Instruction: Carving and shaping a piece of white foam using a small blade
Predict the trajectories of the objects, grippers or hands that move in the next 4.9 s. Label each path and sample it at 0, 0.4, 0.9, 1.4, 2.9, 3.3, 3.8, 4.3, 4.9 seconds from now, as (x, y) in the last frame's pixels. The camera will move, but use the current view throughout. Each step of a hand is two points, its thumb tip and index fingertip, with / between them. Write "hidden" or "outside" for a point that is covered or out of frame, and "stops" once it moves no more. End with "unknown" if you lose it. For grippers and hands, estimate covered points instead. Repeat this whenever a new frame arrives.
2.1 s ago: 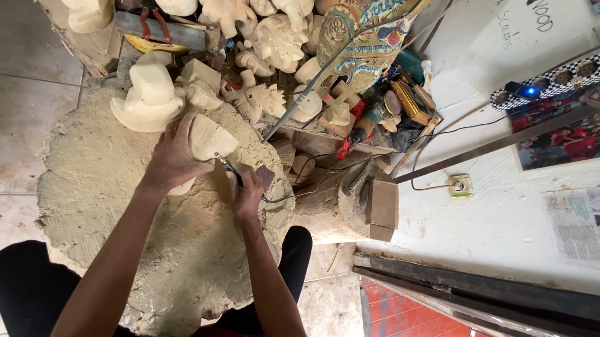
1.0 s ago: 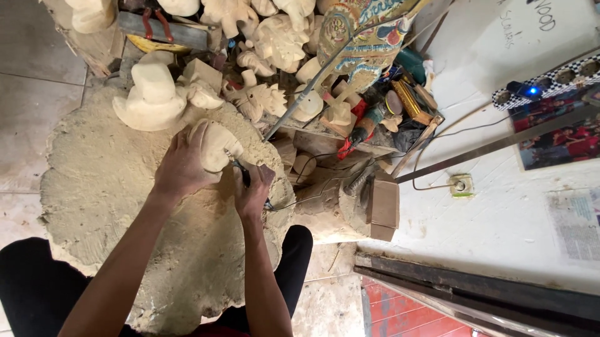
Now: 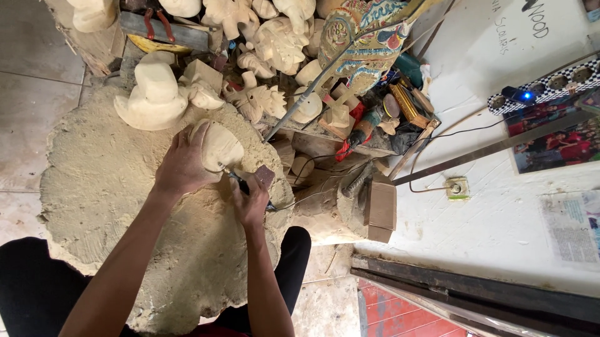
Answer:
black pen-shaped rotary carving tool: (241, 183) (254, 171) (246, 178) (247, 171) (235, 182) (236, 182) (238, 181) (240, 177) (241, 176)
right hand: (231, 180)/(234, 176) (246, 165)/(250, 161) (238, 175)/(241, 172) (231, 167)/(236, 162) (223, 178)/(227, 175) (225, 178)/(229, 174) (229, 176)/(231, 172) (235, 176)/(235, 172) (234, 173)/(237, 169)

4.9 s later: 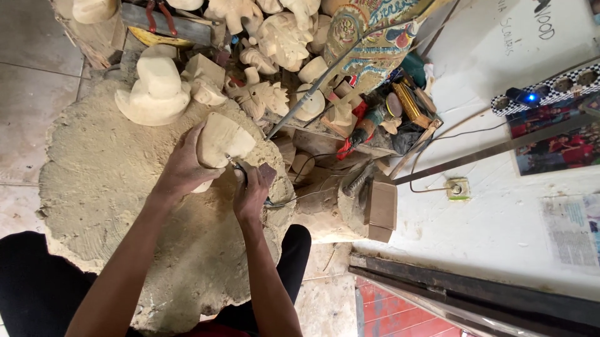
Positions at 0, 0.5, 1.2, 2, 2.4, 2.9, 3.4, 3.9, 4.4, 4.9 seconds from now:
left hand: (225, 172)/(204, 121) (224, 171)/(202, 120) (223, 171)/(204, 121) (223, 170)/(202, 120) (223, 171)/(201, 118) (223, 170)/(200, 120) (218, 165)/(200, 111) (216, 163)/(200, 116) (218, 164)/(203, 115) (211, 170)/(204, 116)

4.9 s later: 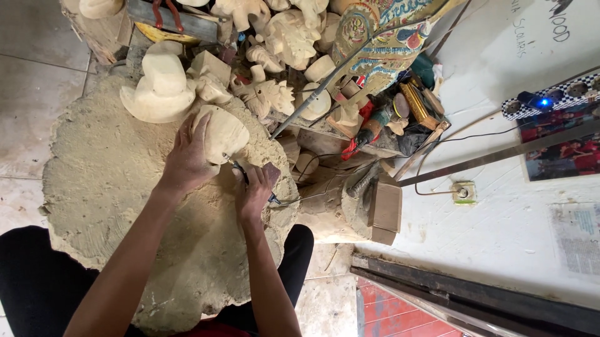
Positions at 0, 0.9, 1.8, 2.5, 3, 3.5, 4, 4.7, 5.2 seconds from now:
left hand: (215, 168)/(208, 113) (217, 168)/(208, 116) (217, 169)/(208, 116) (217, 170)/(208, 117) (218, 170)/(208, 118) (219, 170)/(217, 123) stops

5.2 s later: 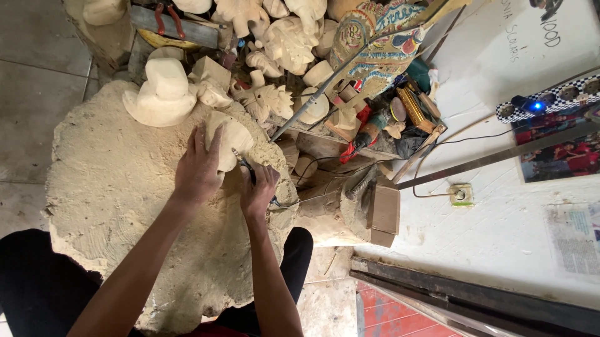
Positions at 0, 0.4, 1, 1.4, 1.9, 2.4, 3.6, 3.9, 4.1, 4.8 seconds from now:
left hand: (218, 173)/(219, 127) (218, 171)/(214, 123) (220, 172)/(211, 122) (220, 172)/(212, 121) (219, 172)/(212, 121) (219, 172)/(213, 122) (228, 173)/(219, 126) (230, 171)/(215, 122) (234, 170)/(208, 115) (229, 174)/(209, 123)

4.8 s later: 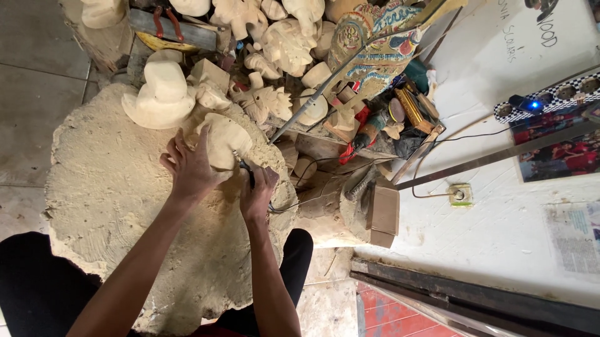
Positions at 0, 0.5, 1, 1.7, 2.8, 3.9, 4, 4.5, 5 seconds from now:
right hand: (242, 170)/(245, 165) (244, 170)/(244, 166) (245, 170)/(246, 167) (238, 169)/(241, 163) (241, 170)/(243, 167) (244, 168)/(246, 161) (241, 170)/(243, 164) (247, 165)/(248, 158) (251, 162)/(254, 155)

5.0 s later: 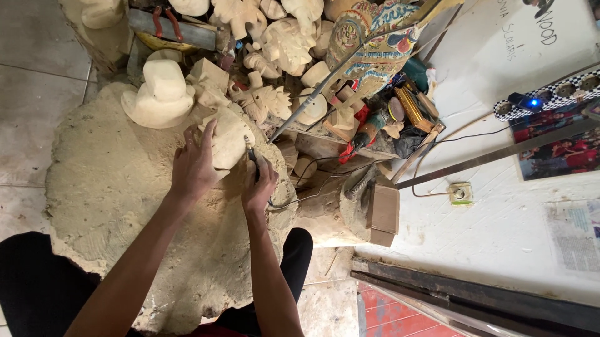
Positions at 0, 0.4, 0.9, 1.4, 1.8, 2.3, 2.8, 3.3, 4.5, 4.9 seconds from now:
black pen-shaped rotary carving tool: (255, 165) (246, 172) (258, 162) (262, 162) (250, 168) (249, 170) (254, 164) (245, 174) (255, 166) (258, 165)
right hand: (250, 160)/(253, 153) (239, 168)/(241, 162) (254, 161)/(257, 154) (258, 160)/(260, 155) (246, 165)/(245, 159) (244, 169)/(244, 163) (248, 162)/(250, 156) (237, 171)/(236, 165) (246, 163)/(252, 158) (253, 160)/(254, 154)

